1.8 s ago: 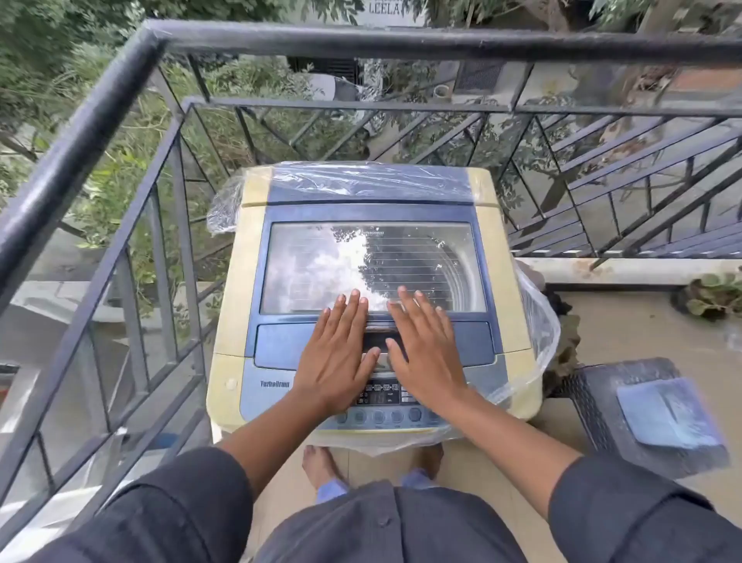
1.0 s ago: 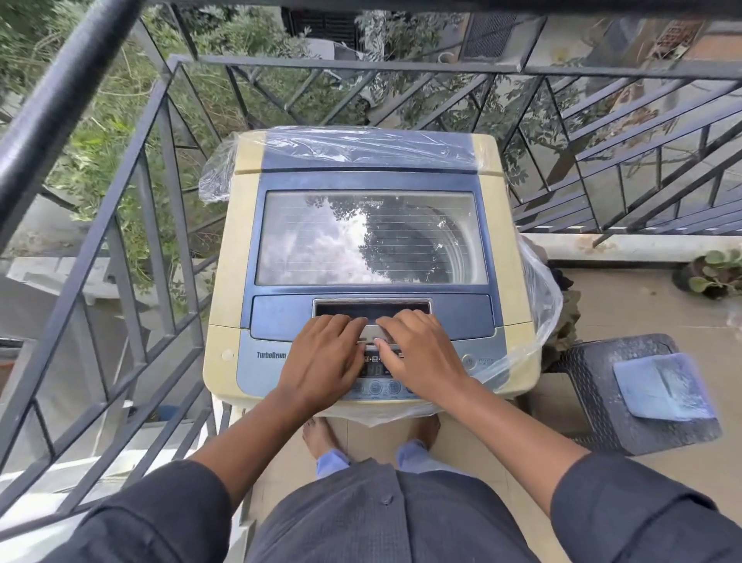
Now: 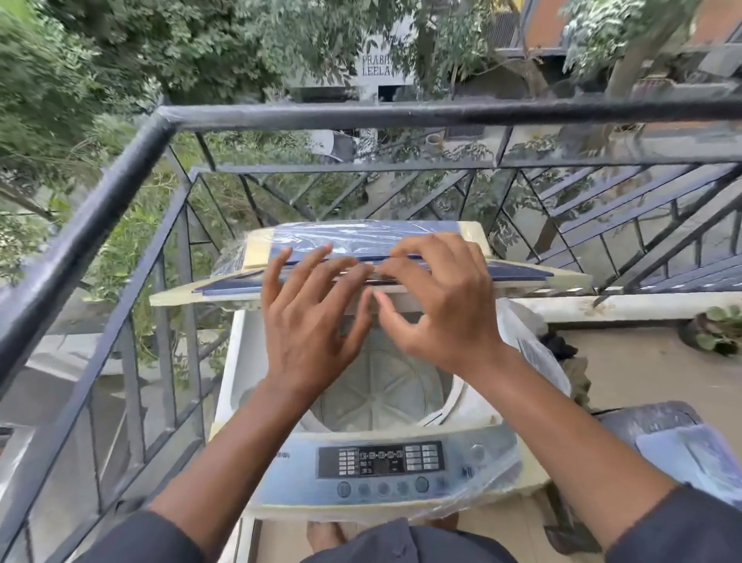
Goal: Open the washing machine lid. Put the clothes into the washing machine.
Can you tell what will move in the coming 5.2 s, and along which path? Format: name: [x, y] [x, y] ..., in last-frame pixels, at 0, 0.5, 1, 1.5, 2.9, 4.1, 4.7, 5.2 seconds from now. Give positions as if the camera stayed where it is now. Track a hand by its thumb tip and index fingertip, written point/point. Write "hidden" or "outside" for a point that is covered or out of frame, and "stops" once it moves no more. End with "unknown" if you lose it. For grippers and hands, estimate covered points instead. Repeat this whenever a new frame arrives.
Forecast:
washing machine lid: [371, 269] [367, 224] [365, 212] [367, 203] [361, 218] stops
olive brown shirt: [576, 380] [576, 380] [576, 380] [576, 380] [576, 380] [576, 380] [567, 376] [585, 325]
left hand: [361, 282]/[360, 264] [359, 238]/[337, 174] [363, 192]/[340, 127] [364, 160]/[343, 101] [414, 259]/[414, 233] [578, 327]/[571, 311] [584, 344]/[559, 305] [600, 343]/[588, 287]
right hand: [385, 285]/[387, 266] [390, 171]/[380, 155] [374, 187]/[378, 129] [373, 158]/[374, 108] [437, 241]/[455, 202] [564, 414]/[560, 371] [575, 369]/[569, 362] [634, 306]/[636, 291]

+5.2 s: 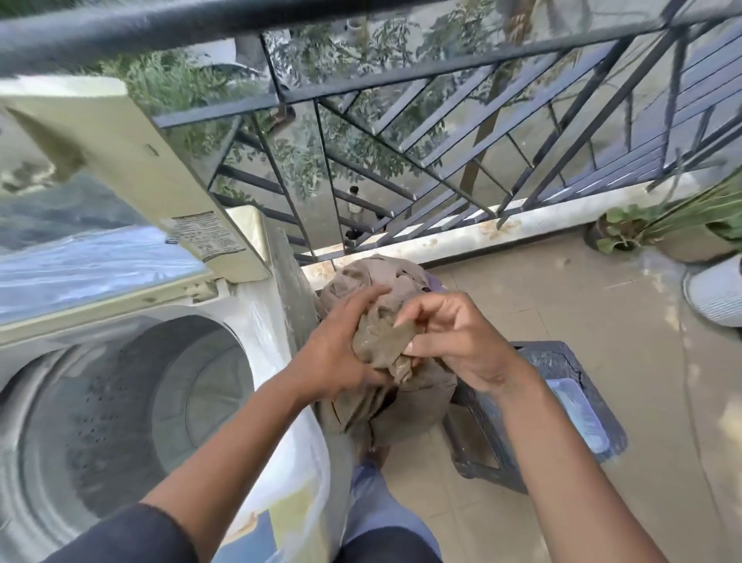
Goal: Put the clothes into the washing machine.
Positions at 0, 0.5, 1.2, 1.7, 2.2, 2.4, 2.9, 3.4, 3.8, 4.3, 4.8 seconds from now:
olive brown shirt: [377, 354] [346, 333] [356, 321] [255, 380] [135, 405] [173, 444] [190, 446] stops
left hand: [393, 379]/[389, 290] [335, 313]/[334, 305] [309, 273]/[304, 262] [123, 344]/[163, 319] [9, 443]/outside [52, 495]/[62, 451] [86, 456]/[105, 433] [217, 365]/[235, 349] [361, 335]/[366, 317] [379, 348]/[374, 335] [380, 370]/[359, 307]
right hand: [402, 349]/[398, 331] [415, 324]/[411, 305] [414, 292]/[386, 290] [228, 406]/[249, 349] [106, 443]/[113, 396] [135, 481]/[158, 427] [145, 442]/[153, 420] [301, 348]/[292, 333] [378, 360]/[389, 325] [387, 358]/[387, 349] [395, 340]/[400, 333]

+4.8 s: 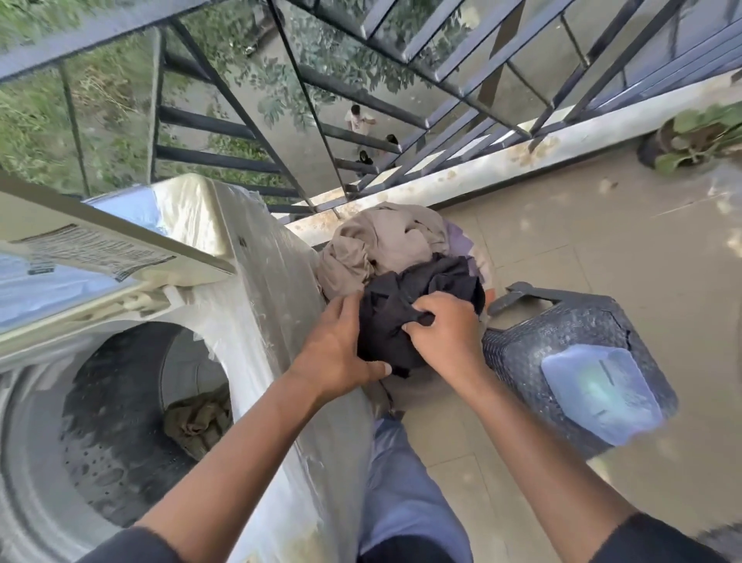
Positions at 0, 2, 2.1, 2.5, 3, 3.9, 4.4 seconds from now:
black garment: [412, 304] [175, 433] [212, 373] [107, 404] [139, 414] [214, 420] [214, 420]
right hand: [407, 325]/[413, 316] outside outside outside/[45, 435] [137, 439]/[114, 406] [145, 463]/[138, 443] [349, 391]/[346, 362]

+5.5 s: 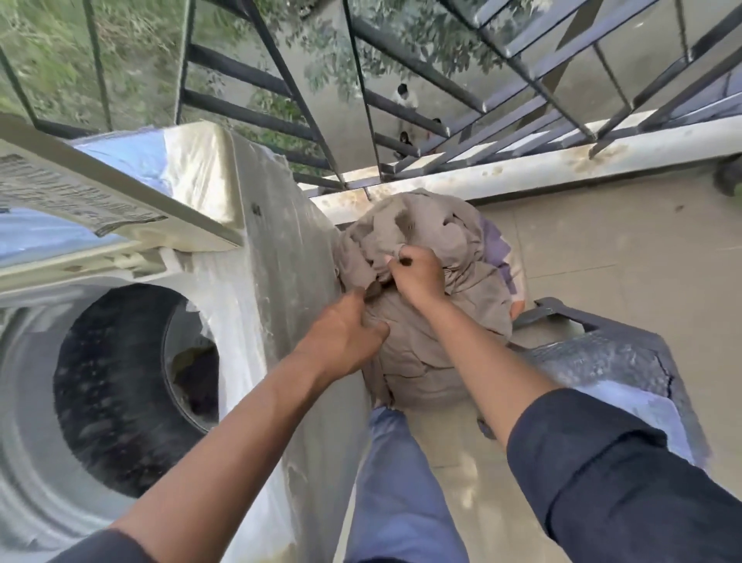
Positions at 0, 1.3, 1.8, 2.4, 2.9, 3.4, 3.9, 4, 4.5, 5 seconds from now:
large beige cloth: [423, 284] [373, 377] [368, 442] outside [454, 371] [390, 244] [430, 355] [424, 380] [424, 359] [383, 312]
right hand: [388, 260]/[407, 275] [397, 382]/[455, 355] [638, 518]/[617, 506] unknown

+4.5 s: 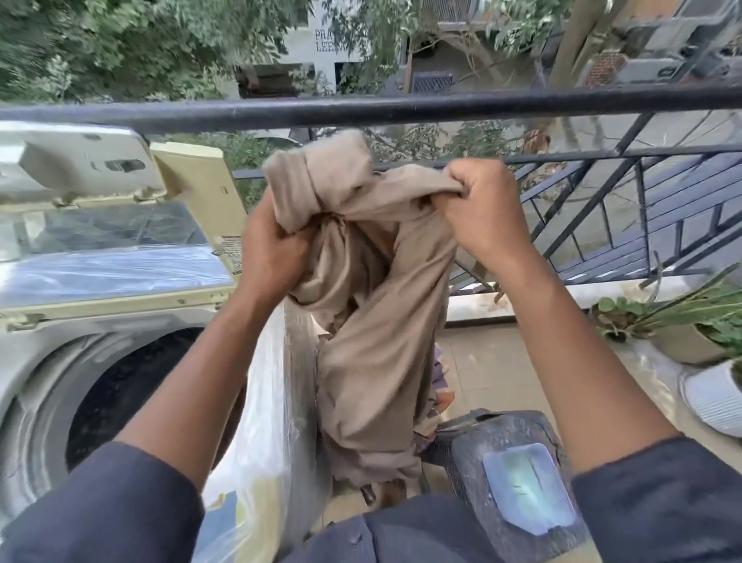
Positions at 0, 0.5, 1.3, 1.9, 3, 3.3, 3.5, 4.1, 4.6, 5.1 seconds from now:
large beige cloth: [371, 302] [360, 285] [387, 316] [397, 234] [388, 335] [373, 298] [372, 305] [384, 287] [407, 327] [395, 289]
left hand: [315, 217]/[311, 207] [312, 172]/[301, 172] [310, 260]/[288, 231] [281, 189]/[265, 201] [342, 264]/[337, 249] [324, 224]/[311, 222] [313, 235]/[297, 232] [371, 317]/[304, 252] [394, 301]/[354, 262] [341, 221]/[299, 217]
right hand: [437, 195]/[445, 206] [361, 326]/[396, 338] [472, 252]/[473, 266] [521, 24]/outside [389, 296]/[426, 275] [381, 374]/[423, 350] [424, 351]/[425, 356] [426, 264]/[428, 251] [395, 256]/[401, 246] [483, 244]/[495, 265]

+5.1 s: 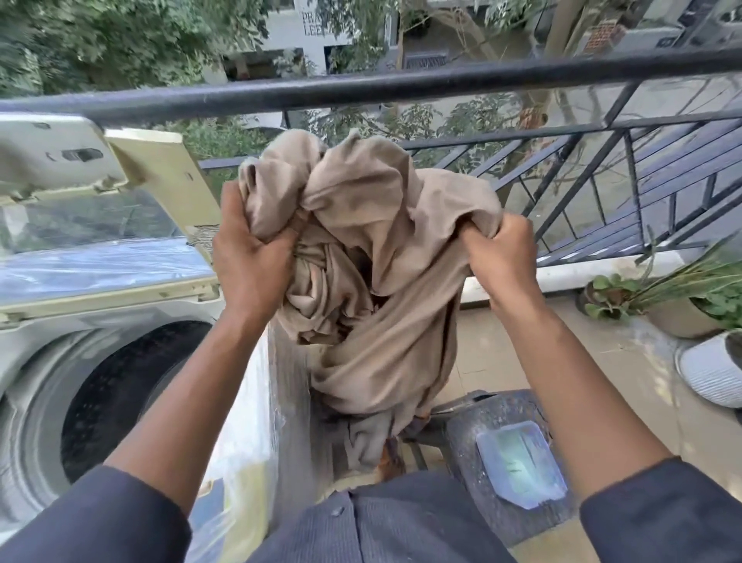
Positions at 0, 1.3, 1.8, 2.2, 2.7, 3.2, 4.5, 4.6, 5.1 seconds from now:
large beige cloth: [371, 273] [371, 297] [362, 311] [350, 282] [353, 283] [390, 274] [382, 289] [370, 290] [370, 314]
left hand: [310, 204]/[268, 202] [315, 247]/[282, 233] [322, 254]/[317, 241] [313, 220]/[301, 218] [277, 219]/[266, 215] [264, 202]/[249, 194] [284, 225]/[279, 213] [302, 231]/[305, 203] [352, 253]/[324, 234]
right hand: [459, 223]/[473, 244] [389, 172]/[433, 214] [409, 200]/[425, 218] [356, 354]/[386, 357] [485, 298]/[482, 297] [518, 134]/[513, 157] [452, 172]/[433, 182] [410, 189]/[388, 186] [364, 231]/[362, 206]

